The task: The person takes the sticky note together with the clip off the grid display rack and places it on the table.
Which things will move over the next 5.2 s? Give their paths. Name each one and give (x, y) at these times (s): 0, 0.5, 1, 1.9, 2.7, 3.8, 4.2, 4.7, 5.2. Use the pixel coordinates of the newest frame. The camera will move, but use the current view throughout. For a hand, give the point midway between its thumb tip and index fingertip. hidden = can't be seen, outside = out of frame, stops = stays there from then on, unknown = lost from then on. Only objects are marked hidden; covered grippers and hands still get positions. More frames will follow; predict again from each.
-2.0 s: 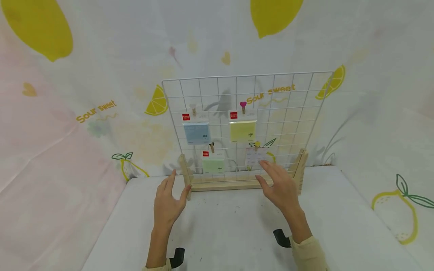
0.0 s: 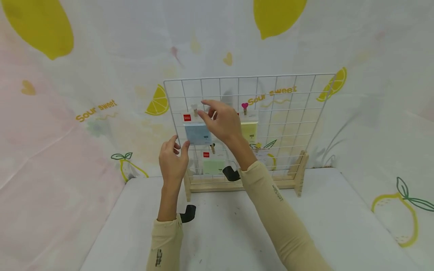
blue sticky note pack: (197, 130) (197, 130) (197, 130) (197, 131) (197, 132) (194, 134) (192, 137) (188, 141) (184, 144)
wooden clip with white decoration: (195, 110) (195, 110) (195, 110) (195, 110) (195, 109) (196, 109) (200, 115) (206, 122) (218, 132)
left hand: (179, 139) (182, 135) (184, 133) (183, 130) (183, 130) (179, 132) (178, 136) (174, 140) (169, 145)
right hand: (195, 107) (191, 103) (190, 103) (190, 107) (190, 105) (192, 102) (195, 108) (202, 116) (214, 127)

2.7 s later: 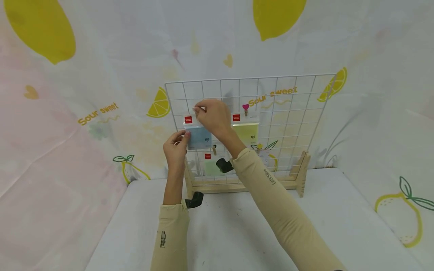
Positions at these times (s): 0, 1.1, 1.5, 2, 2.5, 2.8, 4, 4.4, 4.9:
blue sticky note pack: (198, 134) (195, 135) (194, 139) (189, 143) (185, 146) (183, 150) (170, 171) (169, 175) (166, 183)
wooden clip with white decoration: (196, 111) (197, 111) (201, 117) (207, 123) (219, 133) (227, 138) (259, 158) (269, 163) (281, 172)
left hand: (184, 131) (180, 134) (179, 138) (175, 142) (170, 146) (168, 150) (153, 170) (152, 175) (150, 182)
right hand: (191, 107) (193, 103) (196, 110) (203, 117) (215, 128) (223, 134) (256, 156) (267, 162) (279, 171)

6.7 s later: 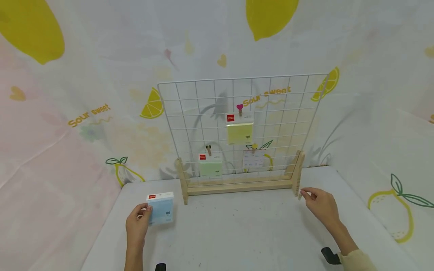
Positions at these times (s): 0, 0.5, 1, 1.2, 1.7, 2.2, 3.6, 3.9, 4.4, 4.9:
blue sticky note pack: (160, 209) (159, 213) (160, 215) (160, 216) (159, 217) (160, 220) (160, 228) stops
wooden clip with white decoration: (300, 195) (304, 200) (308, 204) (310, 205) (313, 207) (316, 209) stops
left hand: (144, 207) (144, 211) (144, 213) (143, 214) (143, 216) (143, 219) (151, 213) (159, 207) (175, 197) (188, 189)
right hand: (299, 192) (303, 197) (307, 202) (309, 203) (313, 205) (320, 208) (307, 194) (305, 187) (299, 177) (291, 170)

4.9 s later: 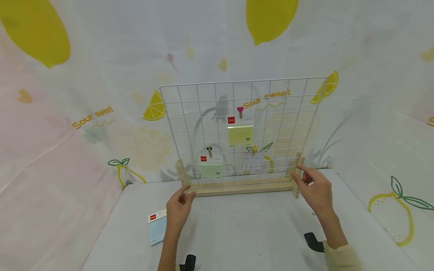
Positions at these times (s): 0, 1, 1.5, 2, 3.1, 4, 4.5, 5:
left hand: (189, 190) (201, 177) (205, 172) (208, 165) (214, 151) (222, 143) (226, 142) (229, 139)
right hand: (291, 172) (272, 156) (265, 146) (260, 138) (244, 118) (237, 112) stops

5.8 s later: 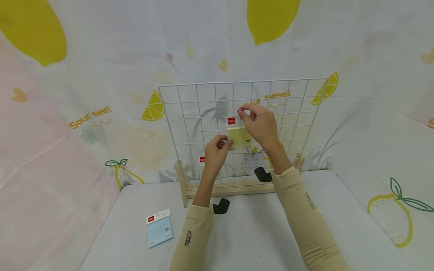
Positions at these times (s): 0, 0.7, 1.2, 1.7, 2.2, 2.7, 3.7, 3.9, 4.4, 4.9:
yellow sticky note pack: (238, 134) (238, 134) (239, 136) (236, 138) (231, 141) (225, 145) (210, 151) (206, 153) (199, 158) (189, 160)
wooden clip with pink heart: (241, 111) (242, 113) (244, 111) (248, 115) (252, 122) (254, 132) (264, 145) (267, 148) (272, 154) (277, 159)
left hand: (228, 140) (227, 139) (227, 141) (225, 144) (219, 147) (212, 150) (198, 159) (195, 161) (188, 165) (177, 168)
right hand: (236, 111) (237, 111) (241, 109) (245, 113) (248, 121) (251, 130) (261, 144) (263, 147) (270, 154) (275, 159)

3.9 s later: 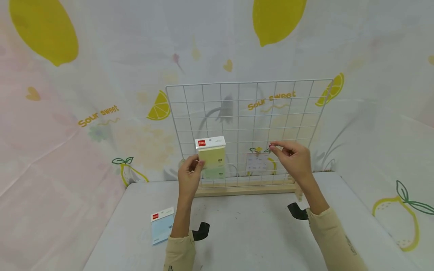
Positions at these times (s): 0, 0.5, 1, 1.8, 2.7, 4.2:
yellow sticky note pack: (211, 152) (203, 156) (194, 159) (180, 169) (168, 179) (160, 203)
wooden clip with pink heart: (271, 148) (276, 154) (281, 159) (288, 168) (294, 177) (308, 194)
left hand: (199, 160) (193, 163) (182, 166) (169, 176) (155, 185) (145, 207)
right hand: (268, 147) (274, 154) (279, 159) (286, 168) (293, 176) (307, 192)

